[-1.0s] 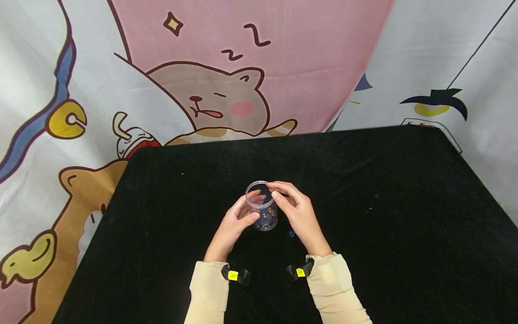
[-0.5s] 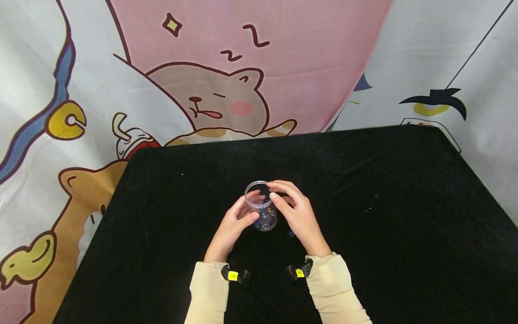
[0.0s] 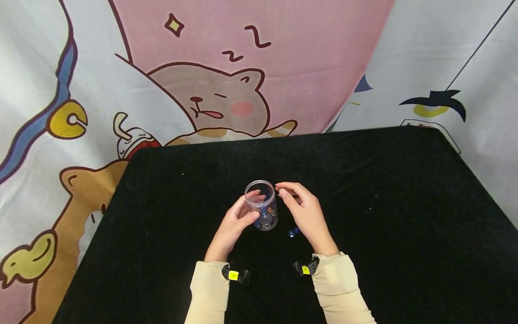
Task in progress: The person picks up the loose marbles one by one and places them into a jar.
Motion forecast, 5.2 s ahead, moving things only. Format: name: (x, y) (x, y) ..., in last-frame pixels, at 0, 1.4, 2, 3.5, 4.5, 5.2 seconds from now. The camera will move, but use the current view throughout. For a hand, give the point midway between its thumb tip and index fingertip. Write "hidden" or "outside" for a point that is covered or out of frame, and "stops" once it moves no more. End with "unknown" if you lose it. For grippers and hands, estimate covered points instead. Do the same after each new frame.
blue glass marble: (296, 230) (287, 224) hidden hidden hidden hidden
right hand: (285, 189) (291, 227) (291, 223) (286, 211) (284, 199) (283, 205)

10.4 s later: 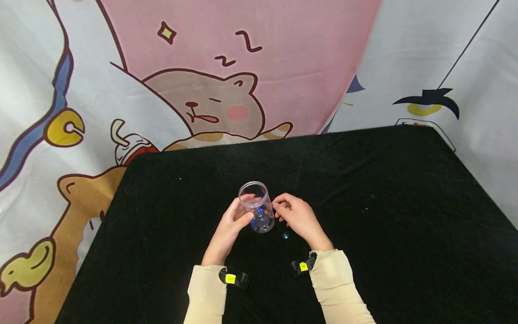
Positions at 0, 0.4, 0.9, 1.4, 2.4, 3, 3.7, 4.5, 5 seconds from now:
blue glass marble: hidden hidden (276, 209) (278, 209) (281, 210) (281, 198) (275, 194) (273, 199) (275, 201)

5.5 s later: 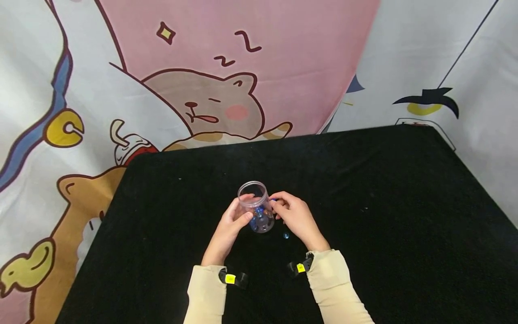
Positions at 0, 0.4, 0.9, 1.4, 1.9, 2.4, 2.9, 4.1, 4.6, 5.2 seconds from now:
blue glass marble: (274, 201) (272, 195) (275, 194) (272, 196) (274, 197) (274, 196) (275, 196) (272, 192) (266, 192) hidden
right hand: (276, 201) (275, 196) (276, 195) (275, 196) (277, 198) (278, 197) (279, 197) (275, 193) (269, 193) (268, 193)

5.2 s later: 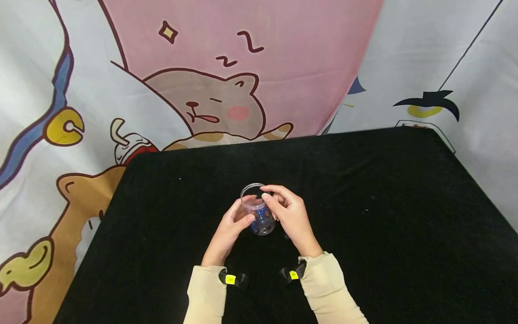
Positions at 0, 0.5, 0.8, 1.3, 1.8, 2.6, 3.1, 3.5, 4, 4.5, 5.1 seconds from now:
right hand: (269, 193) (269, 194) (270, 194) (281, 190) (280, 199) (278, 206) (278, 204) (279, 201) stops

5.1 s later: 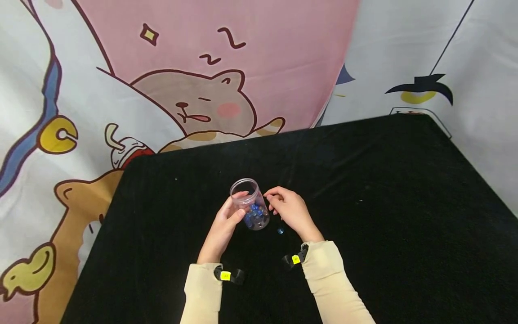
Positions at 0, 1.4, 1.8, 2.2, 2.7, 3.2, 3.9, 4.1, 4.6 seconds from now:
right hand: (274, 196) (271, 205) (270, 211) (271, 212) (269, 214) (268, 215) (271, 202) stops

